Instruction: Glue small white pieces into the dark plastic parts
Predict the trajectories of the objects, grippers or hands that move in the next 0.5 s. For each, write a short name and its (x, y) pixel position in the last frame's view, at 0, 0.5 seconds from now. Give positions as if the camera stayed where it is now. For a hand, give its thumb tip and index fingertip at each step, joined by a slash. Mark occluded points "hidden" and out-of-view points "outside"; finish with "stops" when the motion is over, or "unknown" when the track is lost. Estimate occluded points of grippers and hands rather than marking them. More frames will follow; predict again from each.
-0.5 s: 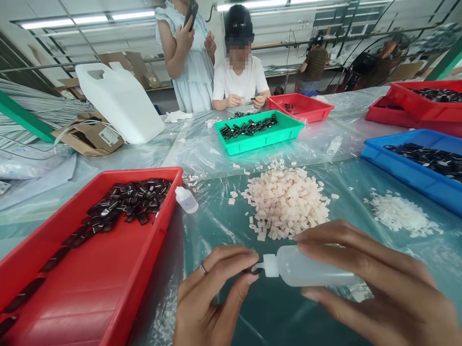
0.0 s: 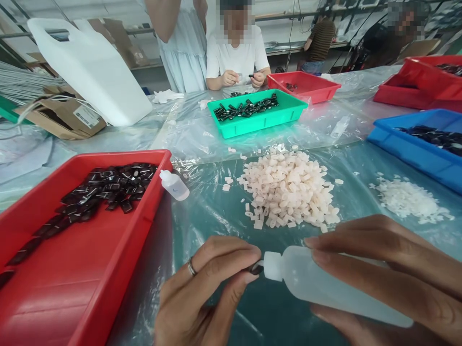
left hand: (245, 269)/(261, 260) (261, 271)/(268, 254)

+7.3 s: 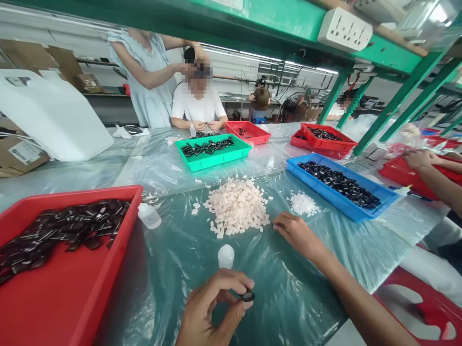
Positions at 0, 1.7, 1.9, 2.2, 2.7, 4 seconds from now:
dark plastic part: hidden (235, 315) (233, 325) (236, 300) (243, 305) (244, 311)
small white plastic piece: hidden hidden hidden hidden (256, 296) (256, 307)
right hand: (272, 224)/(272, 223) (287, 245)/(281, 238) (287, 230)/(288, 227) (282, 228)/(283, 232) (257, 285)/(257, 300) (253, 299)/(256, 305)

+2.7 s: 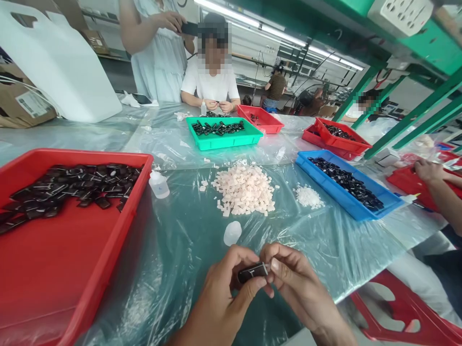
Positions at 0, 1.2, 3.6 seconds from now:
small white plastic piece: (266, 266) (265, 276) hidden
left hand: (263, 269)/(262, 271) (260, 276)/(259, 280) (56, 221)/(50, 209)
right hand: (270, 257)/(266, 271) (264, 269)/(264, 275) unknown

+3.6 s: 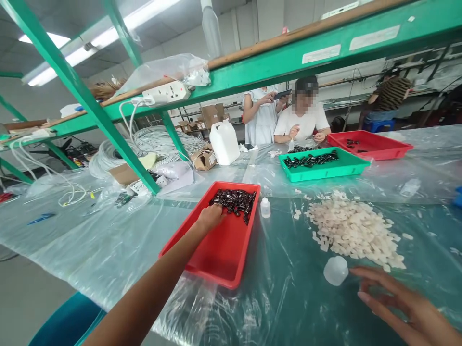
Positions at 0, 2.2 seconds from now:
left hand: (223, 216)/(221, 210) (301, 255)/(303, 264)

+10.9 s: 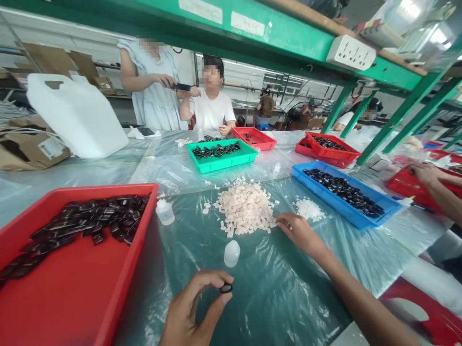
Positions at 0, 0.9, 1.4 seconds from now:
dark plastic part: (226, 287) (227, 300) (229, 301)
left hand: (229, 287)/(225, 291) (230, 301)/(226, 301) (230, 301)/(228, 300)
right hand: (276, 224)/(277, 221) (281, 233)/(282, 230) (292, 244)/(286, 239)

